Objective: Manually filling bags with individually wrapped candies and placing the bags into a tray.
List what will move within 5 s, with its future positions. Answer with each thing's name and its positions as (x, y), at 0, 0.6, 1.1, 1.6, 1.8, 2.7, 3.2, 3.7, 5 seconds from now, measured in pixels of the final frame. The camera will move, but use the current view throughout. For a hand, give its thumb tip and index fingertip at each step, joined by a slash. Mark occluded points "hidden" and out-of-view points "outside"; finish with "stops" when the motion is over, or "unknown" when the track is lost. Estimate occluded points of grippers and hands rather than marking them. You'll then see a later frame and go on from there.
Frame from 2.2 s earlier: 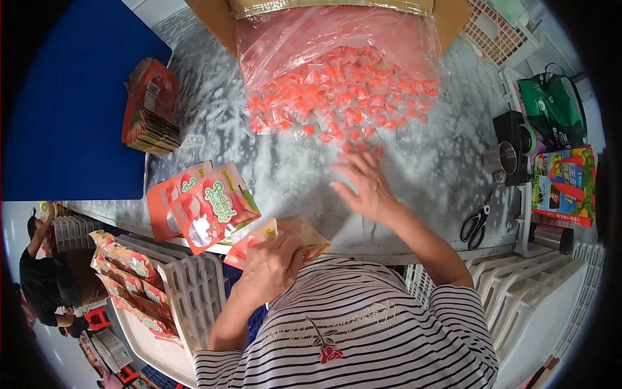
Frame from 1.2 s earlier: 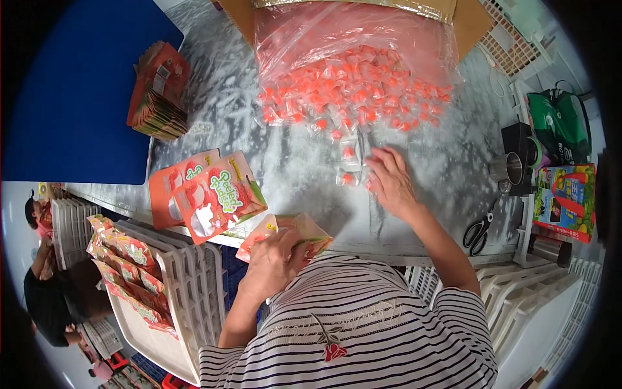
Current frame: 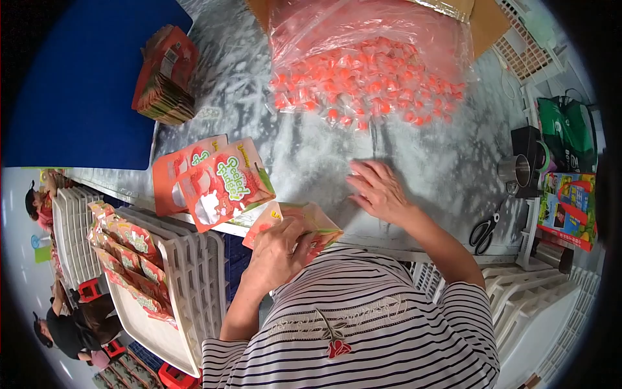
red printed candy pouch: (292, 226) (314, 214) (307, 211) (303, 215) (309, 211) (308, 223) (306, 224) (309, 223) (312, 219)
handful of wrapped red candies: (356, 178) (377, 176) (354, 189) (355, 194) (348, 185) hidden hidden hidden hidden
handful of wrapped red candies: hidden hidden hidden hidden hidden (357, 115) (351, 126) (352, 151) (380, 161)
left hand: (309, 239)/(306, 232) (341, 220)/(341, 209) (337, 220)/(339, 211) (349, 231)/(353, 221) (347, 227)/(350, 217) (314, 237)/(310, 228) (314, 237)/(308, 231) (318, 237)/(310, 234) (323, 231)/(322, 221)
right hand: (355, 200)/(348, 180) (374, 142)/(367, 144) (348, 190)/(348, 178) (349, 199)/(352, 187) (345, 192)/(344, 181) (352, 124)/(352, 105) (338, 137)/(341, 114) (367, 131)/(363, 116) (376, 155)/(373, 147)

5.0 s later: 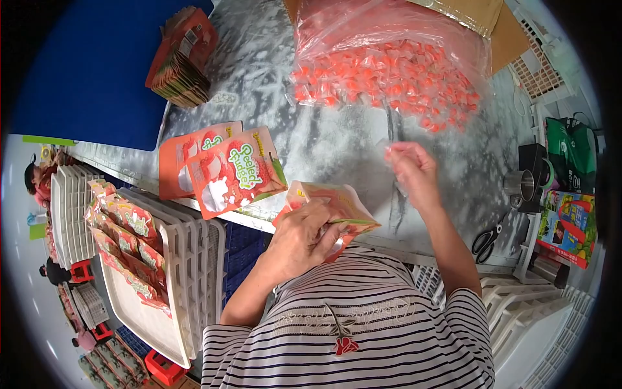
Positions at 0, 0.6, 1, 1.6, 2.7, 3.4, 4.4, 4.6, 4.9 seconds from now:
red printed candy pouch: (328, 214) (325, 209) (324, 205) (327, 212) (268, 208) (310, 226) (312, 208) (310, 204) (315, 199)
handful of wrapped red candies: (397, 163) (360, 194) (365, 201) (363, 210) hidden hidden hidden hidden hidden
handful of wrapped red candies: hidden hidden hidden hidden (399, 154) (395, 156) (349, 194) (348, 191) (346, 185)
left hand: (338, 227)/(338, 216) (347, 224)/(344, 216) (349, 227)/(350, 218) (356, 245)/(361, 236) (269, 212)/(261, 220) (320, 236)/(310, 237) (346, 230)/(335, 225) (351, 228)/(350, 217) (346, 219)/(342, 214)
right hand: (393, 157)/(390, 148) (356, 171)/(345, 168) (359, 177)/(344, 163) (363, 220)/(361, 202) (407, 133)/(406, 121) (394, 168)/(402, 141) (343, 169)/(342, 175) (344, 153)/(331, 165) (367, 186)/(344, 167)

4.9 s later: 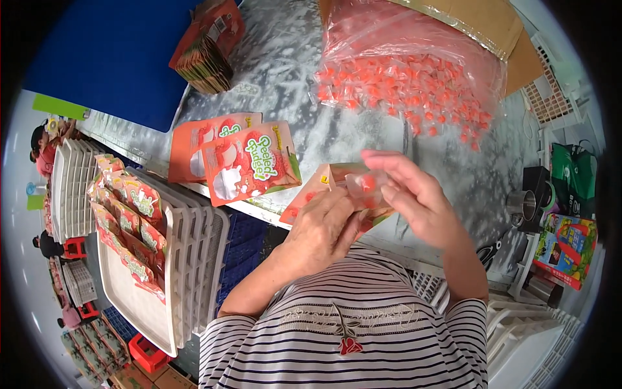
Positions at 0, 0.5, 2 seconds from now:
red printed candy pouch: (332, 194) (339, 198) (345, 216)
handful of wrapped red candies: (365, 183) (356, 193) hidden
left hand: (360, 217)/(358, 211) (346, 231)/(344, 206) (312, 188)/(334, 195)
right hand: (385, 186)/(365, 166) (383, 229)/(380, 221) (373, 203)/(371, 183)

